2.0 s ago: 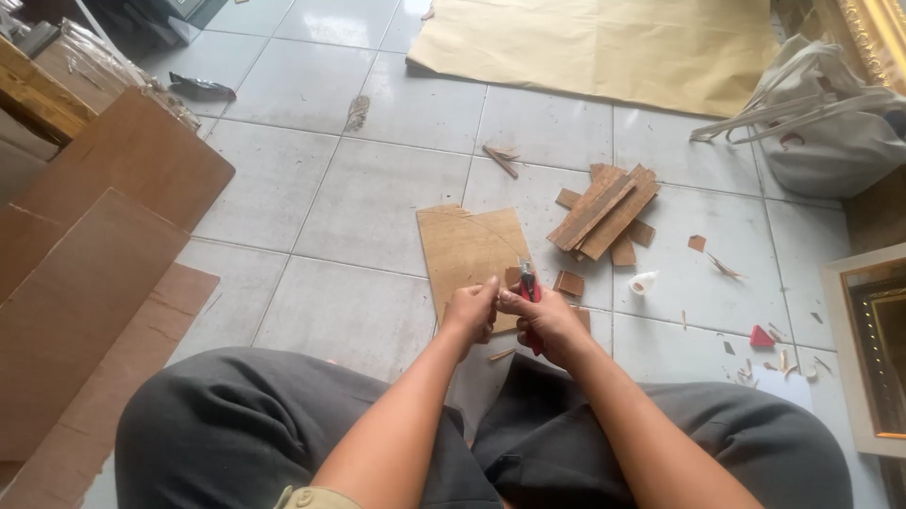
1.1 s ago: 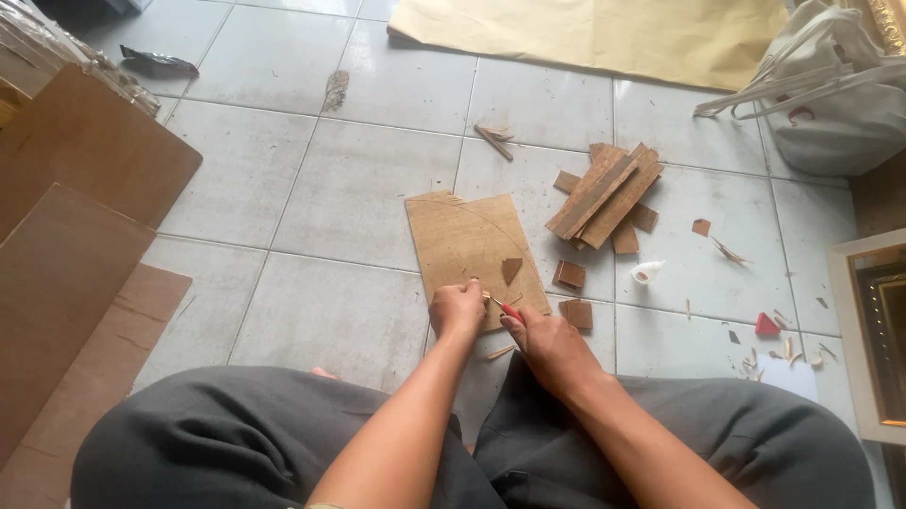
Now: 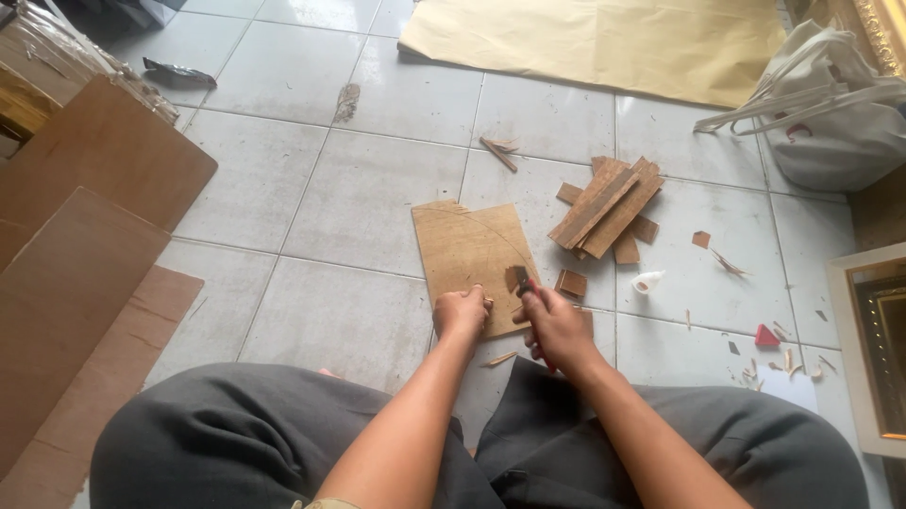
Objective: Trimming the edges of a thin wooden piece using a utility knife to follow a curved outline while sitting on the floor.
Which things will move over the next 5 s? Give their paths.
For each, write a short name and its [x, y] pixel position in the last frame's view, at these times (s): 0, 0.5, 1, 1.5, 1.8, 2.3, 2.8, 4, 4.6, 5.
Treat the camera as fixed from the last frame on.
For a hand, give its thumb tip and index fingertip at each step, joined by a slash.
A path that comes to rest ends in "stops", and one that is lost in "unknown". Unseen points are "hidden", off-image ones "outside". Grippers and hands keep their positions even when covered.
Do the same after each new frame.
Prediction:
red utility knife: [528, 290] [515, 319] [513, 320] [512, 317] [513, 318] [512, 319] [508, 319] [562, 305] [548, 296] [524, 317]
small triangular brown wood piece: [486, 301] [486, 299] [487, 298] [487, 298] [488, 300] [488, 300] [488, 302] [506, 299] [514, 305] [499, 302]
left hand: [479, 290]/[489, 312] [478, 290]/[487, 307] [481, 291]/[486, 304] [479, 292]/[487, 304] [479, 293]/[486, 303] [480, 294]/[483, 301] [479, 295]/[484, 303] [496, 289]/[502, 304] [506, 305]/[509, 310] [493, 295]/[498, 316]
right hand: [529, 293]/[522, 294] [507, 323]/[523, 337] [508, 325]/[524, 336] [506, 323]/[523, 338] [505, 322]/[523, 339] [502, 323]/[519, 342] [499, 322]/[516, 339] [542, 311]/[549, 335] [523, 304]/[534, 326] [524, 315]/[530, 342]

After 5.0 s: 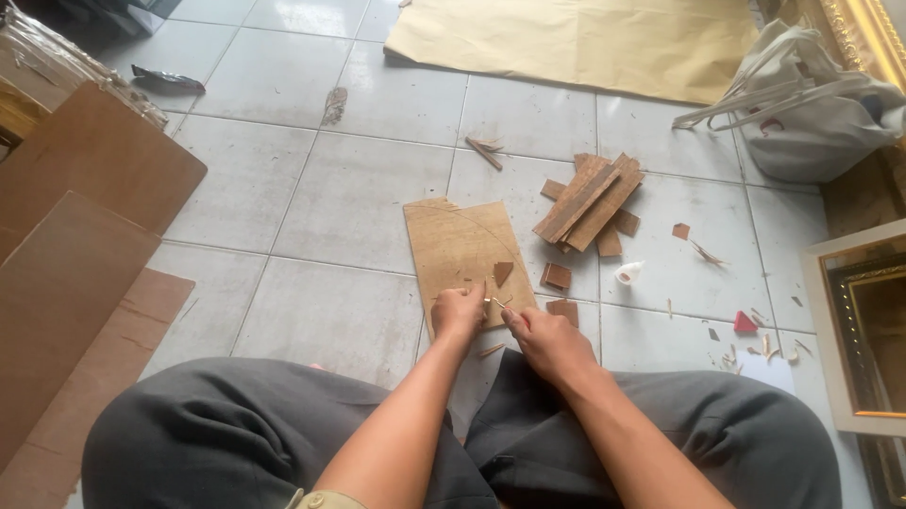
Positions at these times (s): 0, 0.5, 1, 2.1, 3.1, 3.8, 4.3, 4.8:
right hand: [509, 310]/[516, 337] [501, 314]/[514, 339] [497, 315]/[512, 334] [497, 313]/[513, 334] [524, 289]/[515, 326] [501, 317]/[518, 336] [504, 310]/[523, 335] [499, 317]/[519, 340]

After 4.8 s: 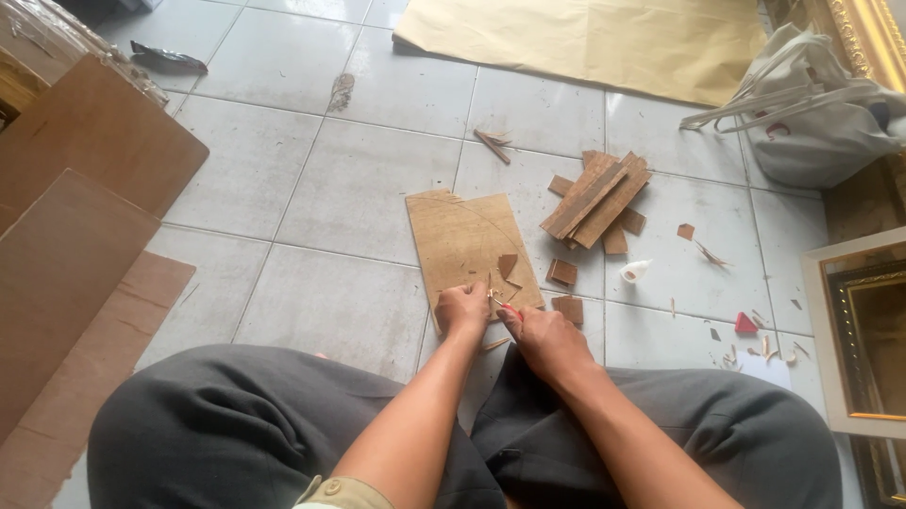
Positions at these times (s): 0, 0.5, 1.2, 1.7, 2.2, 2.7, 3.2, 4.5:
red utility knife: [510, 310] [508, 310] [509, 309] [540, 275] [551, 271] [560, 271] [568, 269] [602, 283]
small triangular brown wood piece: [490, 294] [490, 294] [490, 297] [509, 288] [517, 279] [525, 279] [520, 283] [364, 243]
left hand: [478, 289]/[485, 298] [479, 291]/[485, 298] [479, 292]/[486, 301] [499, 274]/[507, 299] [507, 267]/[517, 293] [523, 271]/[529, 298] [517, 274]/[522, 294] [487, 283]/[490, 276]
right hand: [505, 310]/[523, 333] [501, 306]/[514, 329] [501, 306]/[516, 332] [516, 280]/[520, 289] [530, 268]/[530, 287] [529, 259]/[534, 273] [551, 256]/[543, 273] [586, 304]/[589, 294]

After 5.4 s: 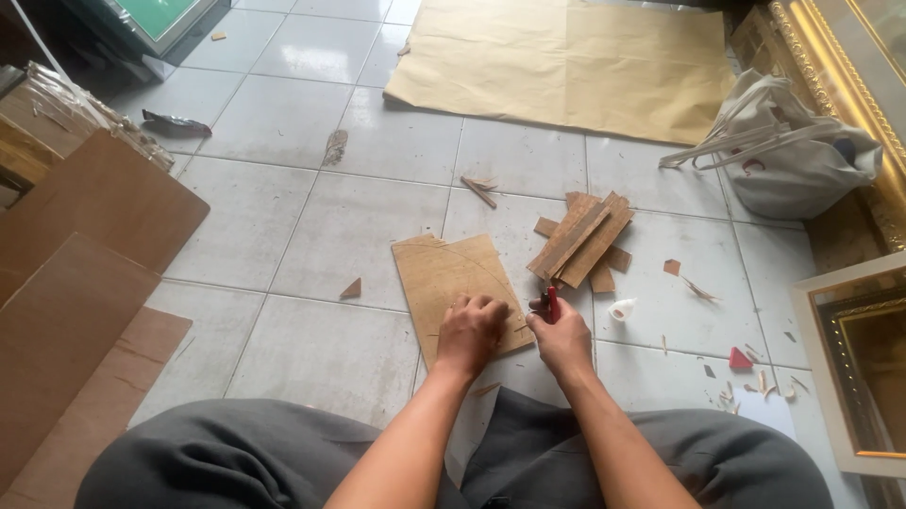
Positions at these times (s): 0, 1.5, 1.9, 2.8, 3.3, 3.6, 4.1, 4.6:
red utility knife: [551, 305] [552, 307] [498, 318] [484, 325] [500, 340] [524, 314] stops
small tapered brown wood piece: hidden [489, 316] [468, 311] [468, 309] [469, 310] [463, 310] [477, 312] [492, 314]
left hand: [498, 321]/[503, 315] [493, 328]/[498, 323] [463, 309]/[470, 312] [460, 312]/[470, 311] [462, 313]/[462, 305] [465, 318]/[466, 307] [479, 326]/[485, 315] [488, 314]/[473, 314]
right hand: [532, 318]/[533, 305] [533, 312]/[533, 309] [490, 326]/[500, 334] [480, 337]/[492, 347] [495, 353]/[497, 363] [504, 322]/[510, 336] [508, 332]/[507, 337] [496, 324]/[503, 336]

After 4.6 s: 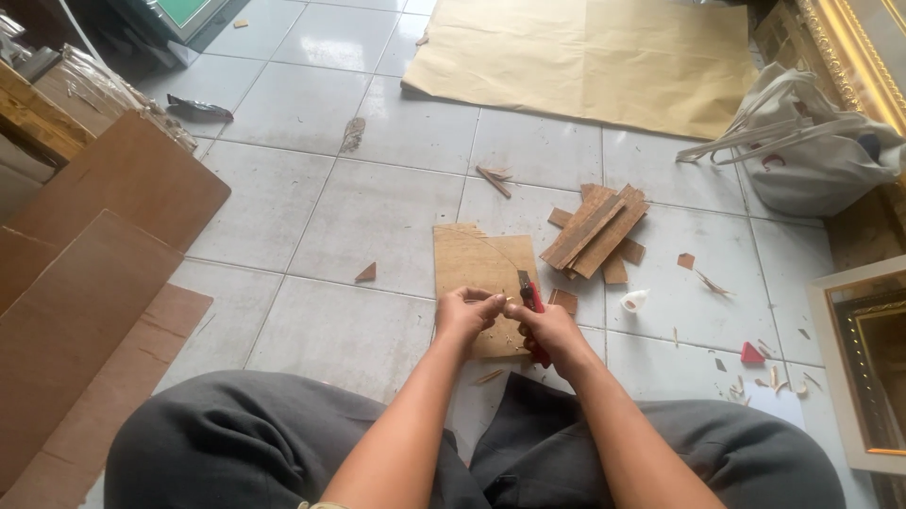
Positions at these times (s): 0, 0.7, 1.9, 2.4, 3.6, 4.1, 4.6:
red utility knife: [532, 300] [518, 326] [514, 333] [514, 333] [515, 332] [514, 332] [508, 331]
small tapered brown wood piece: [507, 300] [490, 308] stops
left hand: [503, 300]/[488, 300] [484, 307]/[488, 321] stops
right hand: [511, 310]/[517, 322] [510, 328]/[524, 349] [507, 332]/[523, 358] [505, 331]/[523, 359] [505, 331]/[525, 358] [505, 330]/[525, 357] [499, 330]/[517, 353]

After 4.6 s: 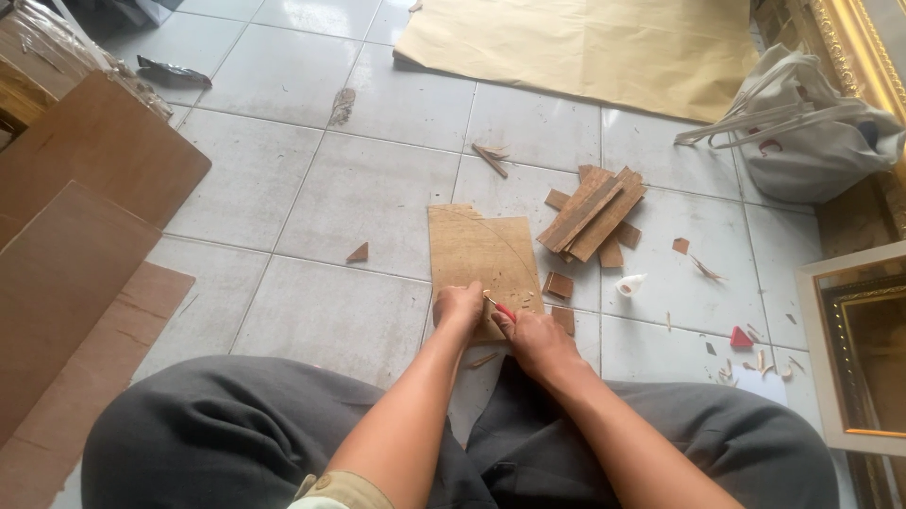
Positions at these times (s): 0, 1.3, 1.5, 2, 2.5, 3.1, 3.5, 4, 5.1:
red utility knife: [505, 314] [579, 254] [569, 280] [568, 272] [541, 267] [507, 278] [502, 279] [501, 279] [507, 308]
small tapered brown wood piece: [486, 293] hidden hidden [278, 21] stops
small square brown wood piece: [558, 284] [559, 284] [559, 284] [539, 276] [484, 279] [491, 275] [489, 276] [488, 274] [493, 280]
left hand: [480, 291]/[479, 300] [477, 259]/[498, 283] [510, 296]/[508, 295] [525, 282]/[515, 277] [464, 279]/[464, 280] [478, 282]/[480, 283] [479, 280]/[480, 285] [476, 282]/[477, 283] [465, 279]/[475, 280]
right hand: [497, 313]/[514, 336] [581, 243]/[574, 223] [567, 305]/[567, 278] [540, 287]/[546, 278] [536, 267]/[526, 279] [499, 279]/[509, 301] [496, 280]/[508, 298] [496, 282]/[508, 299] [503, 311]/[513, 331]

